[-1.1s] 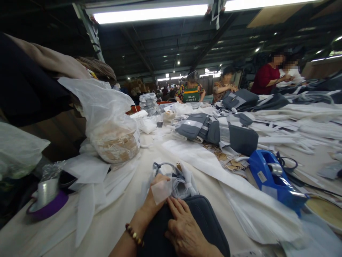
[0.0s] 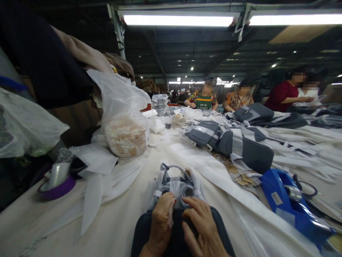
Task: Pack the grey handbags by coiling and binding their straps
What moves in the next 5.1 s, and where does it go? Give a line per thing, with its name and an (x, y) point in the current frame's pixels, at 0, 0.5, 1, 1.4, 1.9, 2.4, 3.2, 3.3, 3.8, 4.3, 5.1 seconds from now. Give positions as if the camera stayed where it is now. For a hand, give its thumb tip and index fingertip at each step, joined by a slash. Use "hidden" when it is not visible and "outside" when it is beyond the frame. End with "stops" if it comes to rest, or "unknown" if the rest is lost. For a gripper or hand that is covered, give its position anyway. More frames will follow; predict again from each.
grey handbag with coiled straps: (181, 228) (176, 225) (178, 236) (180, 241) (180, 238) (181, 236) (182, 239) (182, 239) (181, 237) (182, 237) (180, 230)
translucent white wrapping strip: (173, 213) (174, 207) (183, 227) (184, 234) (183, 241) (178, 240) (181, 256) (184, 256) (184, 255) (183, 256) (180, 231)
left hand: (172, 204)/(176, 198) (169, 203)/(176, 197) (177, 209)/(183, 207) (172, 211)/(181, 209) (168, 213)/(176, 201) (169, 214)/(179, 208) (182, 247)/(184, 231) outside/(184, 231) outside/(184, 229) outside/(185, 229) outside/(181, 222)
right hand: (185, 222)/(180, 220) (172, 203)/(170, 191) (180, 193)/(176, 195) (181, 205)/(176, 210) (185, 215)/(178, 226) (185, 240)/(180, 256) outside outside outside outside (179, 241)/(175, 252)

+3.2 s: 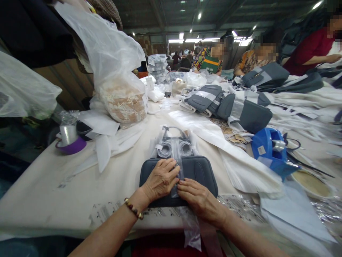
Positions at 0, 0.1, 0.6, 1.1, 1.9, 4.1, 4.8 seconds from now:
translucent white wrapping strip: (177, 182) (180, 183) (179, 182) (178, 182) (177, 170) (178, 171) (178, 176)
left hand: (178, 178)/(180, 170) (181, 184)/(181, 170) (183, 192)/(181, 169) (185, 196)/(181, 169) (168, 187)/(178, 164) (175, 195)/(183, 189) (176, 198)/(183, 188)
right hand: (186, 198)/(178, 198) (196, 219)/(183, 211) (177, 238)/(176, 243) (179, 234)/(181, 238) (176, 174)/(173, 182) (295, 188)/(293, 189) (180, 172)/(180, 169)

